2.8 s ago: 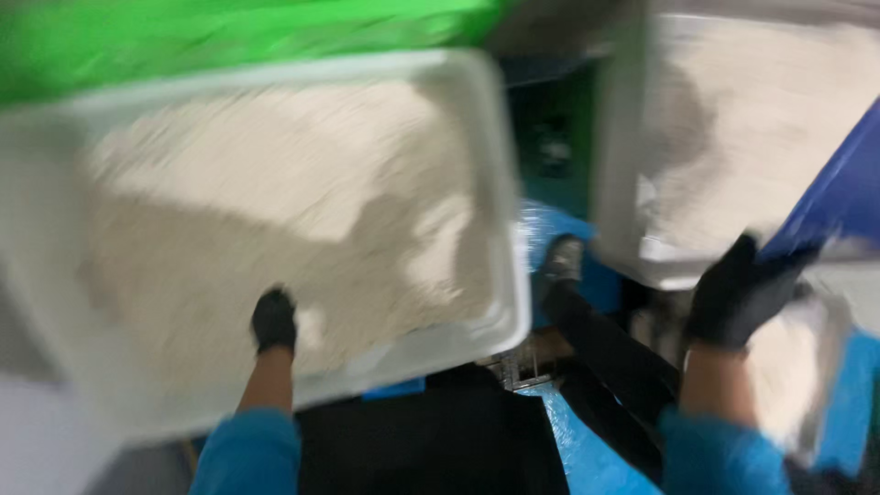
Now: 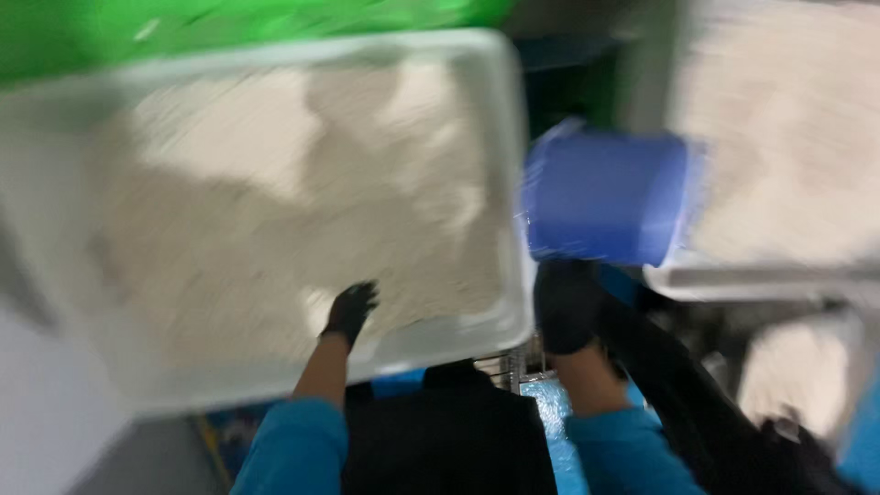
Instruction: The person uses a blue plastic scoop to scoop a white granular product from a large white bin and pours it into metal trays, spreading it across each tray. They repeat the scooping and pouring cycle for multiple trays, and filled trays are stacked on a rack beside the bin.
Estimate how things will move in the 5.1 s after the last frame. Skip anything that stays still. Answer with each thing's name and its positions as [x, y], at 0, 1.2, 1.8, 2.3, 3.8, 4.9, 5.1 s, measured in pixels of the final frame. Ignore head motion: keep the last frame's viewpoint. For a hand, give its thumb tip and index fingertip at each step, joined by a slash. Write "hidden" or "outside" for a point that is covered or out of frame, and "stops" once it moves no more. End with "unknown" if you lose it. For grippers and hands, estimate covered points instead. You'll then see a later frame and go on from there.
blue plastic scoop: [605, 199] [329, 269] [427, 322] [620, 286] [441, 199] [385, 332] [439, 353]
left hand: [371, 277]/[382, 267] [267, 275]/[267, 262] [294, 257]/[286, 247] [388, 321]/[395, 313] [234, 289]/[190, 295] [309, 279]/[310, 262] [317, 278]/[324, 262]
right hand: [554, 250]/[581, 228] [352, 288]/[354, 308] [480, 377]/[468, 358] [667, 365]/[616, 343] [427, 251]/[447, 241] [459, 386]/[440, 370] [517, 414]/[499, 389]

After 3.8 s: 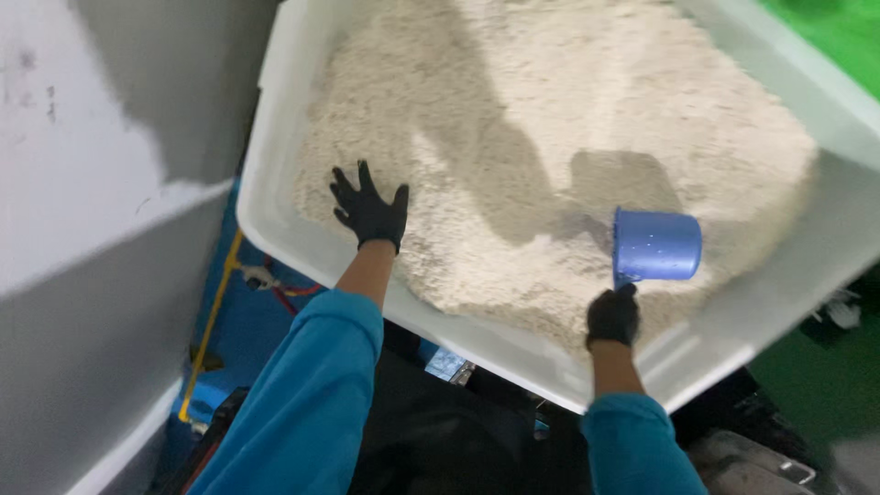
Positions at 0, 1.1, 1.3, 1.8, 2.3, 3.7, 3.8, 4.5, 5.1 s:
blue plastic scoop: [655, 247] [548, 347] [577, 401] outside outside [551, 283] [563, 291] outside [742, 324]
left hand: [412, 178]/[364, 149] [488, 226]/[494, 207] [492, 230]/[502, 216] [525, 284]/[526, 281] [523, 268]/[517, 257] [464, 202]/[474, 222] [461, 193]/[471, 222] [540, 270]/[533, 267] [521, 245]/[525, 240]
right hand: [599, 280]/[618, 283] [590, 455]/[562, 413] outside/[595, 466] outside outside [526, 355]/[524, 349] [554, 388]/[547, 366] outside [699, 354]/[726, 349]

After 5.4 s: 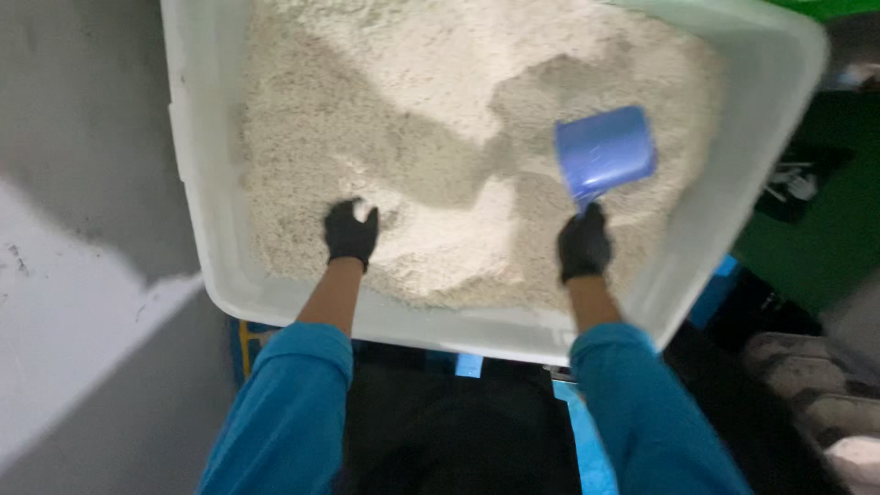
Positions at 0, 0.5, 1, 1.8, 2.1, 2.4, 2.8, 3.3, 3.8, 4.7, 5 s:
blue plastic scoop: [605, 151] [481, 186] [481, 256] [664, 357] outside outside outside [616, 216] [467, 238] [617, 370] outside
left hand: [385, 193]/[352, 175] [382, 152]/[358, 146] [437, 248]/[432, 220] [467, 260]/[468, 260] [494, 245]/[497, 245] [527, 242]/[529, 241] [505, 262]/[508, 260] [402, 249]/[369, 240] [393, 211]/[389, 210] [427, 242]/[437, 221] [510, 276]/[515, 276]
right hand: [566, 200]/[586, 187] [434, 203]/[457, 217] [487, 297]/[478, 311] [732, 471]/[672, 418] outside outside outside [601, 278]/[617, 265] [435, 267]/[447, 279] [694, 477]/[630, 427] outside/[872, 430]

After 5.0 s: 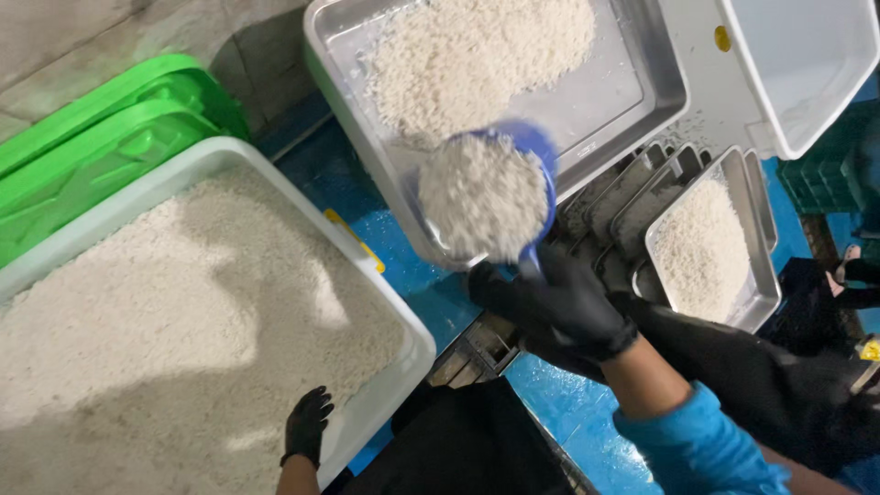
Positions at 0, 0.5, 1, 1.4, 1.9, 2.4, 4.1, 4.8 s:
blue plastic scoop: [490, 194] [648, 34] [428, 165] [205, 374] [231, 411] [470, 210] [159, 289] [142, 330]
left hand: [316, 389]/[327, 380] [307, 379]/[314, 371] [225, 454]/[219, 451] [131, 433]/[93, 448] [154, 475]/[149, 464] [226, 420]/[242, 408] unknown
right hand: [523, 279]/[515, 261] [612, 117]/[634, 91] [417, 249]/[427, 223] [186, 418]/[220, 380] [284, 443]/[287, 439] [505, 294]/[487, 264] [115, 306]/[149, 310] [161, 341]/[178, 369]

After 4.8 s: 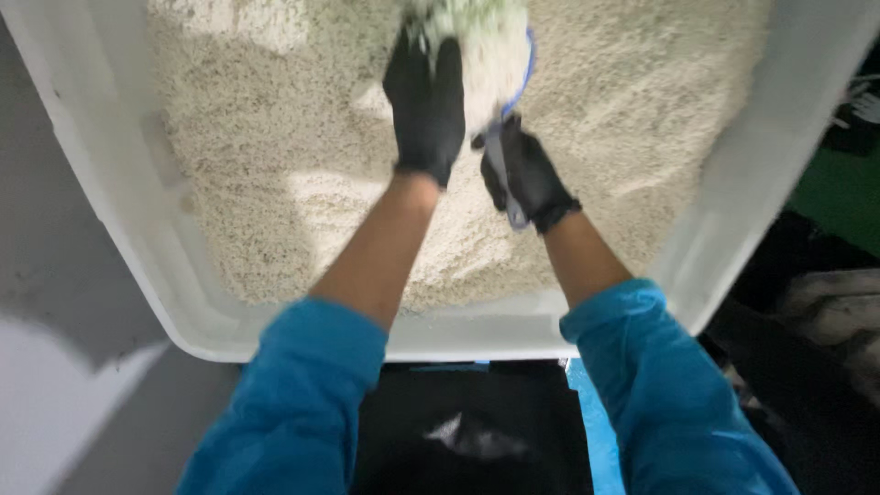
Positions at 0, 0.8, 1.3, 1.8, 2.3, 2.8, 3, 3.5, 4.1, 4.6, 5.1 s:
blue plastic scoop: [488, 69] [558, 341] [639, 351] [815, 339] outside outside outside [481, 34] [439, 170] [619, 372] outside
left hand: [468, 45]/[441, 3] [416, 231]/[424, 210] [508, 269]/[518, 251] [456, 235]/[460, 227] [552, 272]/[559, 256] [476, 264]/[481, 252] [422, 249]/[420, 239] [293, 53]/[239, 17] [376, 163]/[374, 129] [382, 229]/[386, 211] [479, 242]/[481, 233]
right hand: [503, 105]/[462, 141] [639, 428]/[601, 397] [711, 476]/[649, 441] [874, 447]/[833, 388] outside outside outside [409, 70]/[460, 63] [473, 222]/[450, 236] outside/[656, 448] outside

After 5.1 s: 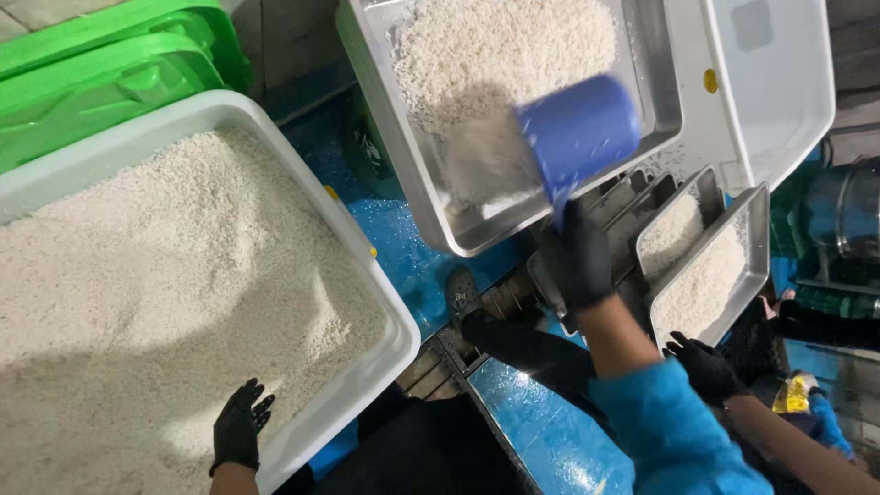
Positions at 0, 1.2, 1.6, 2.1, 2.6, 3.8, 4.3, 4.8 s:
blue plastic scoop: [577, 132] [167, 304] [148, 393] [264, 357] [714, 81] [169, 321] [146, 397] [234, 399]
left hand: [247, 390]/[254, 378] [37, 410]/outside [25, 437]/[57, 396] [155, 417]/[132, 404] [237, 385]/[251, 374] outside [83, 429]/[88, 416] [103, 419]/[115, 406]
right hand: [568, 227]/[575, 205] [160, 347]/[175, 319] [152, 430]/[173, 431] [338, 404]/[336, 397] [613, 184]/[628, 155] [163, 376]/[182, 340] [146, 429]/[176, 436] [280, 410]/[291, 422]

